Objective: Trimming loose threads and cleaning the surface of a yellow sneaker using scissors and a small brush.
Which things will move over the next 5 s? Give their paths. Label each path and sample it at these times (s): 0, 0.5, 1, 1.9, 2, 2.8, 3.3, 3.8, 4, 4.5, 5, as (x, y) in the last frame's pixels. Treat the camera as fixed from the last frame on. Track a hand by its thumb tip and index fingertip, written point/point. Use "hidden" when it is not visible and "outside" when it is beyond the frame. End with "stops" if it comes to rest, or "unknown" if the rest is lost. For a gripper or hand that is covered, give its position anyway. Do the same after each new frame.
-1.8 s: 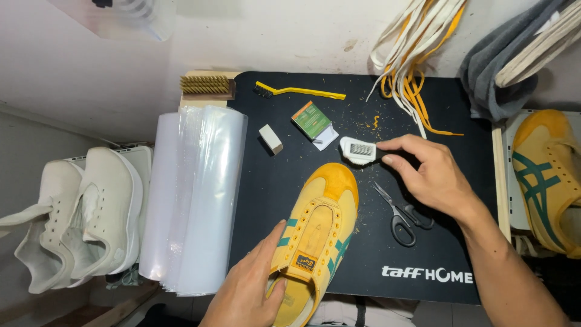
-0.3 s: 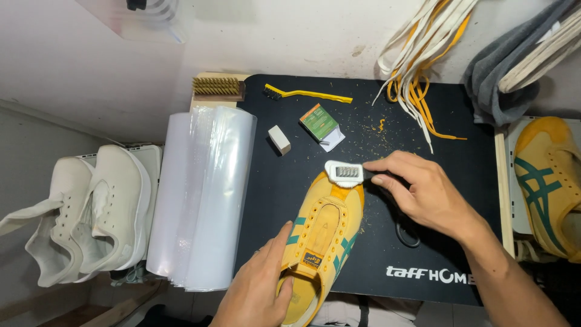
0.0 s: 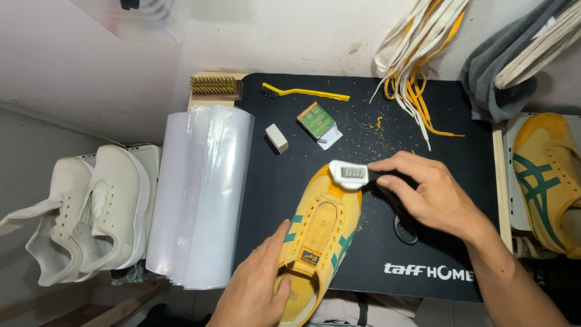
yellow sneaker with green stripes: (320, 238) (320, 237) (322, 236) (324, 236) (325, 236) (341, 241) (346, 246) (346, 247) (346, 247) (344, 247) (337, 238)
white-headed brush with black handle: (362, 174) (361, 189) (386, 164) (400, 157) (393, 162) (401, 150) (398, 175) (370, 184) (364, 188) (387, 173) (407, 165)
left hand: (295, 280)/(289, 224) (295, 278)/(289, 222) (295, 275)/(295, 218) (299, 270)/(309, 226) (298, 269)/(308, 224) (304, 292)/(305, 248) (311, 283)/(310, 253) (310, 275)/(310, 255) (313, 281)/(310, 254) (308, 285)/(308, 251) (302, 290)/(306, 244)
right hand: (382, 179)/(371, 168) (383, 187)/(371, 176) (402, 174)/(392, 163) (414, 168)/(406, 155) (408, 173)/(399, 159) (414, 165)/(409, 152) (415, 185)/(409, 169) (402, 180)/(382, 170) (409, 181)/(379, 176) (415, 179)/(397, 165) (425, 172)/(416, 160)

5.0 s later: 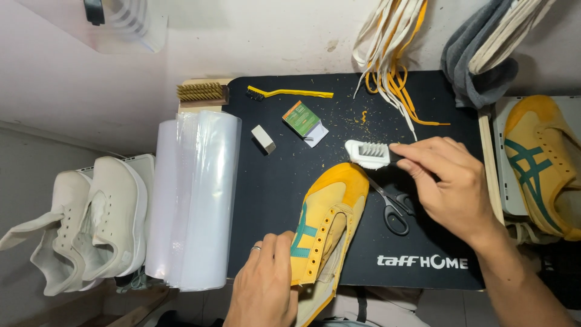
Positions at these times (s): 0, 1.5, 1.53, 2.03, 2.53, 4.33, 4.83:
yellow sneaker with green stripes: (325, 233) (303, 232) (303, 232) (300, 235) (298, 239) hidden hidden
white-headed brush with black handle: (383, 155) (382, 159) (382, 159) (370, 178) (370, 194) (417, 161) (417, 161)
small black-handled scissors: (389, 204) (389, 204) (389, 204) hidden hidden (390, 202) (399, 225)
left hand: (293, 285)/(294, 240) (276, 252)/(279, 242) (278, 250)/(280, 243) (290, 250)/(293, 239) (294, 254)/(298, 248) unknown
right hand: (401, 161)/(392, 150) (395, 170)/(388, 160) (394, 171)/(388, 161) (384, 191)/(377, 178) (382, 204)/(376, 190) (396, 224)/(410, 206) (397, 252)/(411, 231)

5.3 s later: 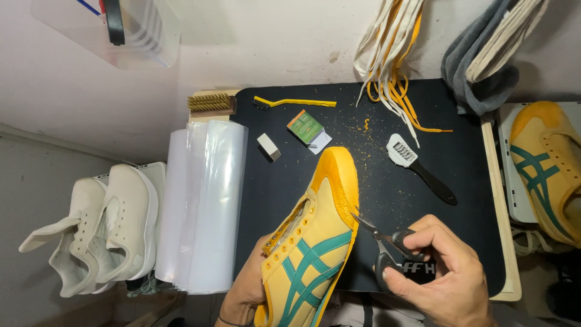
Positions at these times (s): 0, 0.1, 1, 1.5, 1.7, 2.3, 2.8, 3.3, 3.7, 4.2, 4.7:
yellow sneaker with green stripes: (311, 243) (312, 244) (314, 246) (314, 245) (314, 245) (314, 245) (315, 245) (316, 246) (315, 246) (324, 259) (316, 155)
small black-handled scissors: (384, 242) (384, 243) (391, 243) (402, 258) (399, 256) (393, 248) (391, 248) (393, 249) (412, 244) (409, 177) (460, 178)
left hand: (304, 303)/(311, 292) (304, 272)/(311, 264) (305, 257)/(304, 257) (307, 257)/(309, 253) (304, 260)/(311, 249) (305, 260)/(313, 250) (306, 258)/(309, 255) (308, 261)/(310, 254) (306, 263)/(315, 250) (284, 260)/(312, 247) (294, 243)/(313, 162)
right hand: (385, 267)/(404, 252) (385, 268)/(406, 254) (395, 268)/(421, 259) (410, 278)/(414, 280) (408, 276)/(413, 277) (393, 278)/(407, 268) (394, 276)/(418, 274) (394, 273)/(420, 275) (405, 279)/(433, 251) (396, 197)/(402, 174) (432, 188)/(439, 182)

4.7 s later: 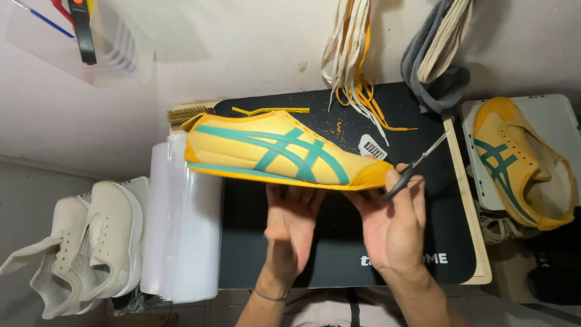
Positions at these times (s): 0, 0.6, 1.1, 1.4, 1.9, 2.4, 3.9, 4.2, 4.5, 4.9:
yellow sneaker with green stripes: (283, 152) (259, 139) (254, 134) (256, 134) (259, 133) (252, 135) (243, 132) (246, 133) (238, 132) (241, 132)
white-headed brush with black handle: (375, 151) (375, 151) (375, 151) (375, 151) (375, 151) (375, 151) (323, 163) (310, 167) (311, 178) (312, 169)
small black-handled scissors: (415, 164) (385, 184) (381, 218) (318, 227) (316, 228) (341, 229) stops
left hand: (263, 233)/(283, 160) (288, 155)/(279, 123) (289, 155)/(275, 124) (294, 159)/(275, 126) (299, 160)/(282, 129) (297, 163)/(277, 129) (274, 153)/(259, 123) (283, 144)/(262, 125) (277, 149)/(254, 127) (276, 152)/(253, 125)
right hand: (393, 176)/(399, 170) (377, 210)/(383, 201) (363, 225)/(369, 209) (327, 228)/(335, 213) (327, 226)/(341, 217) (346, 231)/(355, 222) (344, 154)/(342, 151) (329, 156)/(326, 153) (334, 171)/(330, 172) (335, 161)/(335, 166)

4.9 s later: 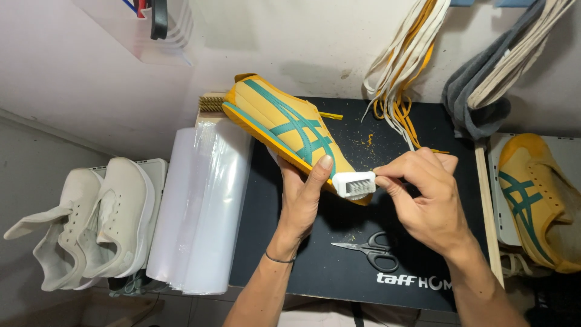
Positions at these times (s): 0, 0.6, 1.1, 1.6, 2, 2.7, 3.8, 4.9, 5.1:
yellow sneaker with green stripes: (289, 133) (290, 133) (291, 133) (293, 133) (293, 135) (295, 135) (289, 141) (286, 148) (284, 149)
white-headed brush with black handle: (369, 183) (380, 191) (385, 197) (393, 197) (380, 196) (402, 183) (412, 193) stops
left hand: (325, 159)/(297, 128) (328, 160)/(298, 128) (329, 160)/(300, 127) (333, 164)/(300, 129) (335, 165)/(302, 133) (335, 162)/(303, 128) (317, 165)/(309, 130) (306, 181)/(310, 132) (305, 184)/(310, 132)
right hand: (379, 177)/(380, 181) (387, 182)/(384, 187) (391, 184)/(388, 186) (395, 187)/(393, 191) (383, 189)/(382, 193) (402, 175)/(404, 175) (420, 206)/(420, 199) (389, 267)/(400, 260) (391, 268)/(395, 255)

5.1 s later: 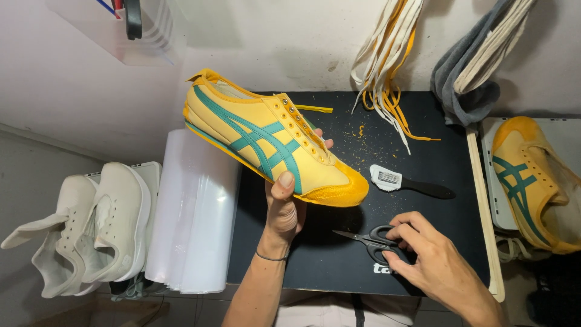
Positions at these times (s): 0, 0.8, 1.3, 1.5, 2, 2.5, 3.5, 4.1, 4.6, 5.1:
yellow sneaker with green stripes: (271, 144) (272, 143) (276, 142) (278, 142) (280, 142) stops
small black-handled scissors: (372, 240) (408, 219) (385, 209) (386, 208) (390, 208) (389, 207) (391, 211) (387, 208) (391, 210) (385, 208)
left hand: (291, 177)/(297, 126) (280, 174)/(300, 125) (279, 170)/(301, 124) (279, 168)/(301, 124) (278, 168)/(305, 125) (280, 170)/(306, 126) (281, 170)/(307, 124) (287, 171)/(310, 126) stops
right hand: (387, 257)/(390, 245) (394, 241)/(428, 217) (385, 222)/(414, 205) (387, 223)/(416, 204) (393, 221)/(423, 203) (391, 223)/(420, 203) (390, 226)/(419, 207) (393, 224)/(420, 207) (392, 226)/(422, 207) (390, 221)/(417, 206)

